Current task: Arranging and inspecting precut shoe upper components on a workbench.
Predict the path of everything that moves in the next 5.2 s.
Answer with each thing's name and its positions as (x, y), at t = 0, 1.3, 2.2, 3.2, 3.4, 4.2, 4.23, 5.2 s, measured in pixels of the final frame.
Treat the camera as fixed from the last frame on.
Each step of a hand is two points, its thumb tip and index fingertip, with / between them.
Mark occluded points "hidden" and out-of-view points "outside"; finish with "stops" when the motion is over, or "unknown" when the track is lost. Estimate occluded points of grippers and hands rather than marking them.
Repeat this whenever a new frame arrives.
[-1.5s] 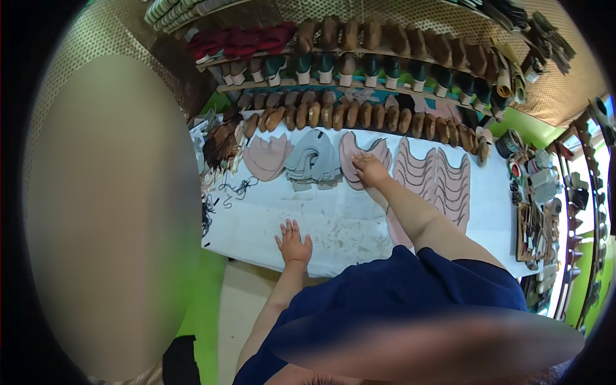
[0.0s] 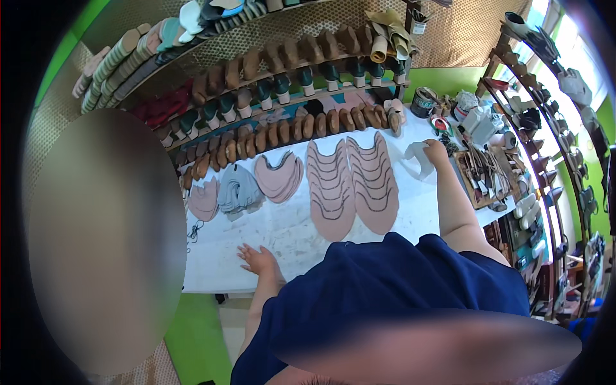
pink U-shaped shoe upper: (419, 160) (404, 131) (406, 147) (400, 136) (400, 136) (406, 137) (406, 137) (411, 107)
brown wooden shoe last: (396, 121) (396, 121) (396, 121) (403, 122) (413, 114) (407, 111) stops
right hand: (424, 149)/(423, 144) (413, 144)/(408, 142) (414, 166)/(408, 161) (401, 136)/(409, 129) (411, 124)/(418, 119) (409, 164)/(411, 149) (409, 165)/(410, 150) (417, 108)/(412, 106)

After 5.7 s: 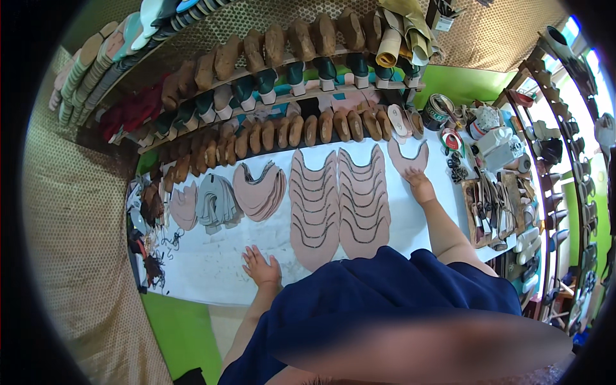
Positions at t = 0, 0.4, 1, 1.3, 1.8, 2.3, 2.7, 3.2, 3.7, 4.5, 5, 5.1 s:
pink U-shaped shoe upper: (256, 192) (256, 192) (256, 192) (256, 192) (260, 191) (269, 150) (383, 125) (408, 170) stops
pink U-shaped shoe upper: hidden hidden hidden hidden hidden (257, 196) (257, 196) (257, 196) (257, 196) (258, 194) (250, 189) (253, 174)
right hand: (411, 181)/(403, 174) (407, 182)/(403, 173) (400, 177)/(400, 171) (305, 200)/(300, 191) (262, 206)/(259, 202) (280, 145)/(283, 140) (395, 123)/(392, 117) (411, 182)/(404, 175) (413, 186)/(407, 179) (265, 210)/(258, 202) (259, 186)/(263, 184) (264, 174)/(268, 174)

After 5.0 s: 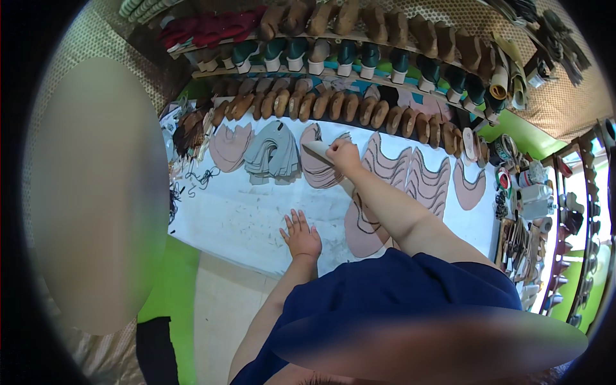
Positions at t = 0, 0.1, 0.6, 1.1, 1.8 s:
pink U-shaped shoe upper: (321, 151) (334, 138) (464, 156) (463, 198) (466, 197)
right hand: (328, 152)/(331, 152) (340, 142)/(344, 143) (473, 146)/(470, 139) (461, 211)/(458, 203) (461, 205)/(459, 201)

